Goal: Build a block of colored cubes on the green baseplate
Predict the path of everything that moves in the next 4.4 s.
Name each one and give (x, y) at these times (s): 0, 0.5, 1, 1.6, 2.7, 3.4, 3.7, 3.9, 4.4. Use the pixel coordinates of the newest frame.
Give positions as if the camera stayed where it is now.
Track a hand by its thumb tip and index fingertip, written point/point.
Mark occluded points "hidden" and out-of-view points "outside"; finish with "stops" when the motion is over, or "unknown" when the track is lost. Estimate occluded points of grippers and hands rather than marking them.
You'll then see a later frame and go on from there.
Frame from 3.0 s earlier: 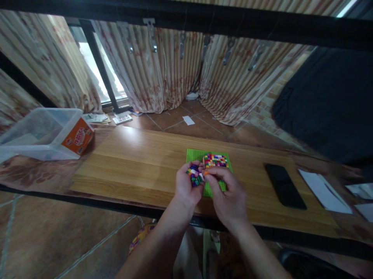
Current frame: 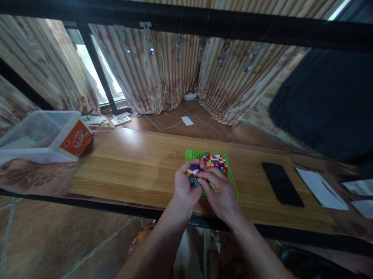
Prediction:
handful of colored bricks: (193, 174) (195, 175) (194, 173) (188, 170) (186, 169) (189, 170) (190, 172) stops
small green brick: hidden hidden (199, 177) (217, 169) (209, 172) (206, 172) hidden hidden hidden
left hand: (193, 162)/(196, 162) (195, 164)/(199, 164) (194, 164)/(198, 162) (184, 161)/(188, 159) (183, 160)/(186, 158) (185, 160)/(188, 159) (187, 160)/(191, 158) (188, 160)/(192, 159) (191, 161)/(194, 160)
right hand: (200, 179)/(194, 177) (201, 181)/(196, 179) (202, 179)/(197, 177) (219, 173)/(214, 168) (210, 171)/(209, 172) (209, 173)/(205, 172) (201, 176)/(197, 169) (199, 176)/(197, 170) (202, 176)/(198, 175)

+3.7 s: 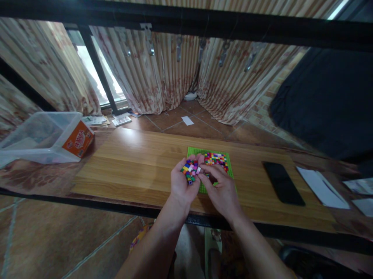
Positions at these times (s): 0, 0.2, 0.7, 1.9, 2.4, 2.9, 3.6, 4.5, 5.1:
handful of colored bricks: (191, 171) (192, 171) (192, 172) (189, 172) (185, 172) (184, 172) (184, 172) (189, 173) (193, 171)
small pink brick: (198, 170) (200, 171) (200, 176) (194, 183) (190, 187) (211, 172) (212, 171) hidden hidden
left hand: (188, 160)/(192, 158) (189, 160)/(193, 159) (192, 161)/(195, 160) (187, 161)/(191, 161) (185, 163)/(187, 165) (184, 161)/(184, 162) (184, 161)/(185, 162) (189, 162)/(190, 162) (193, 161)/(195, 163)
right hand: (202, 175)/(198, 168) (200, 176)/(198, 170) (203, 175)/(199, 175) (195, 185)/(194, 185) (192, 188)/(189, 190) (212, 175)/(211, 175) (213, 171)/(214, 171) (222, 171)/(219, 167) (195, 187)/(193, 186)

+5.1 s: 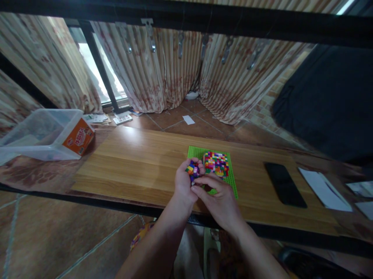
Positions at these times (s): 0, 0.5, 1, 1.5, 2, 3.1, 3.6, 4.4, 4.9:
small white brick: (192, 184) (199, 181) (215, 170) (215, 170) (216, 169) hidden hidden hidden hidden
right hand: (195, 186)/(192, 186) (204, 181)/(200, 183) (217, 171)/(215, 172) (216, 171)/(215, 172) (216, 170)/(213, 171) (223, 172)/(222, 171) (218, 172)/(216, 171) (218, 175)/(214, 173) (209, 180)/(205, 177)

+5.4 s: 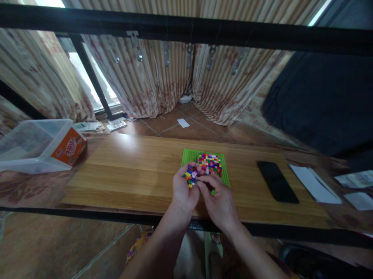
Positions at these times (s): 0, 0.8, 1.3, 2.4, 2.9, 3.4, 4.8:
handful of colored bricks: (191, 177) (187, 176) (188, 177) (205, 183) (209, 187) (205, 184) (191, 177)
left hand: (190, 166)/(192, 165) (187, 165)/(190, 166) (189, 166)/(190, 166) (207, 167)/(210, 174) (214, 168)/(214, 181) (207, 167)/(214, 177) (188, 161)/(197, 168)
right hand: (201, 182)/(197, 181) (214, 173)/(209, 173) (219, 169)/(218, 167) (212, 173)/(203, 169) (213, 177)/(206, 178) (221, 174)/(219, 173) (217, 166)/(220, 161)

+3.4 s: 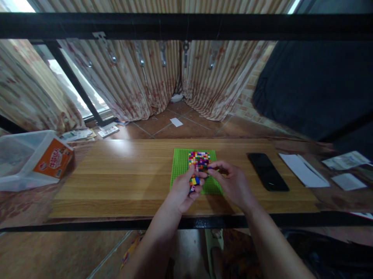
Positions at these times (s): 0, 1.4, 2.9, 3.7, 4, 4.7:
handful of colored bricks: (194, 183) (181, 177) (179, 175) stops
left hand: (195, 165)/(203, 175) (177, 162)/(186, 167) (173, 162)/(179, 161) stops
right hand: (209, 171)/(208, 170) (206, 163)/(210, 158) (190, 183)/(185, 178) (210, 173)/(209, 173) (206, 171)/(207, 170) (205, 171)/(208, 169)

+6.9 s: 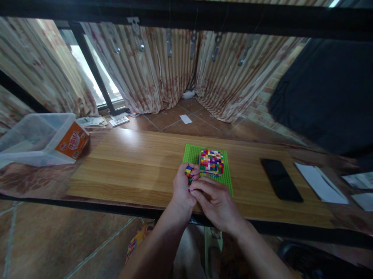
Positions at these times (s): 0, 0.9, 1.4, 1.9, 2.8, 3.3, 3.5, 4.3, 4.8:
small pale pink brick: (190, 189) (228, 167) (220, 165) (220, 166) hidden hidden hidden hidden hidden
left hand: (192, 162)/(192, 169) (186, 160)/(186, 161) (186, 160)/(187, 160) (185, 159)/(185, 160) (188, 159)/(190, 159) (189, 158)/(195, 159) (193, 160)/(199, 161) (187, 160)/(191, 159) (187, 160)/(191, 159)
right hand: (193, 190)/(187, 194) (228, 168)/(225, 168) (220, 168)/(220, 165) (220, 168)/(219, 166) (219, 167)/(220, 165) (199, 184)/(195, 181) (195, 184)/(194, 183) (224, 166)/(221, 168) (218, 164)/(220, 165)

